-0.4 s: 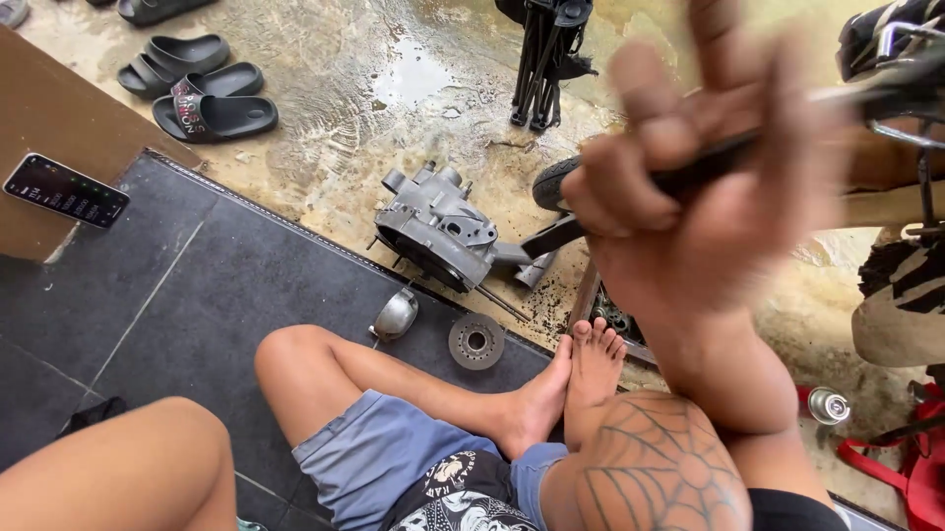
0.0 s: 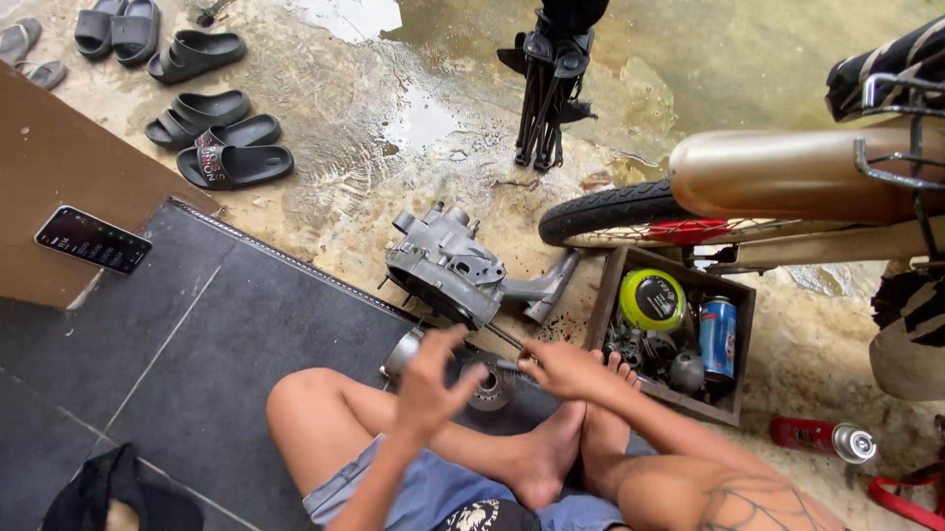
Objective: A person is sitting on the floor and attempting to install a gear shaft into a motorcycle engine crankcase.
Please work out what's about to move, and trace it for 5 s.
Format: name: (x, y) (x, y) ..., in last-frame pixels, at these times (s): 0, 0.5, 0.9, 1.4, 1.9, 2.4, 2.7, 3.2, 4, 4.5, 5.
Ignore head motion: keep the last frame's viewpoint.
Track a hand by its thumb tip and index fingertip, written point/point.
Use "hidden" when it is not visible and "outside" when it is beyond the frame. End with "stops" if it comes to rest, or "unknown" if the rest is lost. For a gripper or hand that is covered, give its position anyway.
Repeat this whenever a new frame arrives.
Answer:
flat metal file: (539, 370) (527, 363) (524, 386) (517, 374) (513, 386) (520, 367) (523, 370) (521, 361) (529, 366) (544, 358) (539, 361)
left hand: (484, 368)/(468, 331) (506, 414)/(477, 359) (509, 424)/(483, 361) (502, 426)/(483, 358) (500, 426)/(488, 358) (498, 429)/(486, 358) (498, 428)/(487, 357) (497, 428)/(488, 359) (499, 412)/(475, 357) (500, 409)/(472, 351) (500, 407)/(472, 349)
right hand: (520, 366)/(524, 360) (518, 366)/(515, 356) (513, 396)/(504, 393) (506, 381)/(504, 381) (497, 394)/(501, 389) (497, 379)/(501, 379) (495, 385)/(499, 385) (496, 374)/(506, 368) (503, 375)/(513, 373) (516, 366)/(525, 366) (512, 371)/(523, 368)

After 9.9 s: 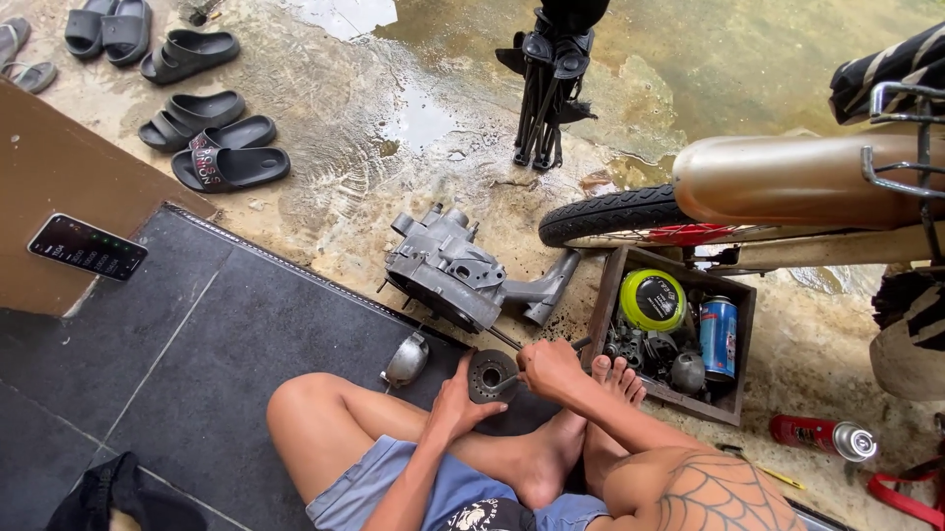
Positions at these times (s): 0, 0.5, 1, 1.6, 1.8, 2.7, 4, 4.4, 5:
flat metal file: (540, 366) (521, 379) (540, 349) (539, 380) (551, 355) (519, 382) (527, 375) (520, 381) (527, 365)
right hand: (521, 375)/(530, 373) (491, 386)/(506, 389) (520, 343)/(518, 344) (512, 389)/(519, 386) (527, 358)/(535, 360) (491, 394)/(505, 393) (498, 373)/(503, 368) (495, 387)/(499, 381) (494, 376)/(502, 372)

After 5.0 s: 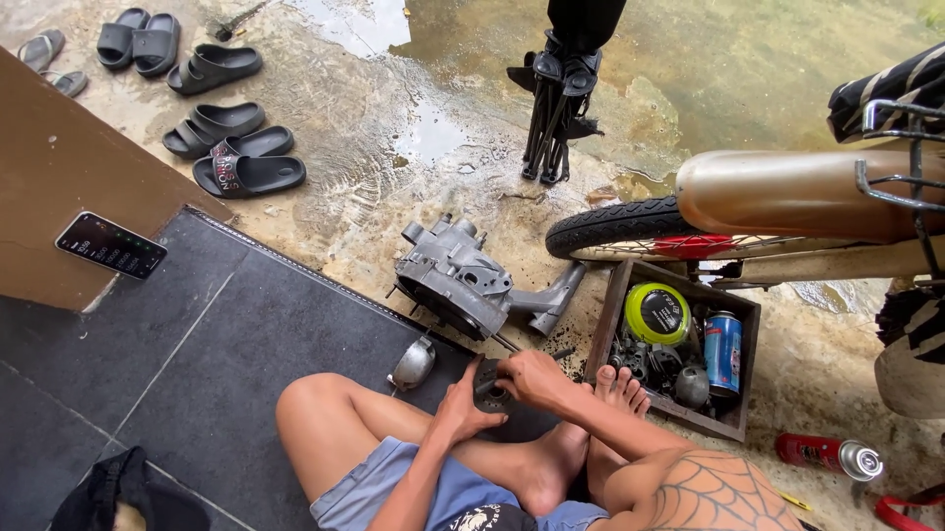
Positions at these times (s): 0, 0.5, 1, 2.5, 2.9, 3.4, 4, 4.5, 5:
flat metal file: (532, 372) (529, 383) (551, 378) (542, 365) (533, 368) (554, 360) (552, 363) (552, 363) (543, 378)
right hand: (499, 382)/(507, 377) (508, 395)/(515, 390) (530, 394)/(537, 388) (518, 375)/(525, 372) (507, 379)/(513, 374) (524, 370)/(533, 368) (523, 374)/(532, 373) (523, 377)/(528, 376) (520, 393)/(524, 385)

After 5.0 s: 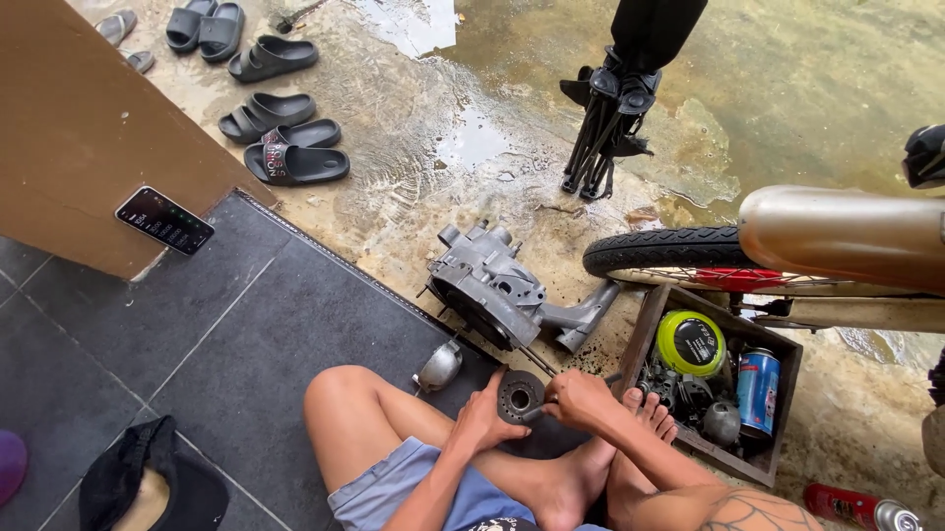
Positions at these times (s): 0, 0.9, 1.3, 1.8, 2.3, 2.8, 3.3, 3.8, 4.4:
flat metal file: (570, 397) (584, 385) (570, 395) (588, 380) (575, 389) (573, 390) (573, 391) (583, 389) (584, 383)
right hand: (545, 409)/(550, 401) (556, 393)/(566, 391) (543, 408)/(550, 399) (555, 386)/(566, 384) (546, 398)/(555, 395) (546, 402)/(554, 400) (547, 400)/(554, 397) (555, 396)/(560, 392) (553, 388)/(562, 383)

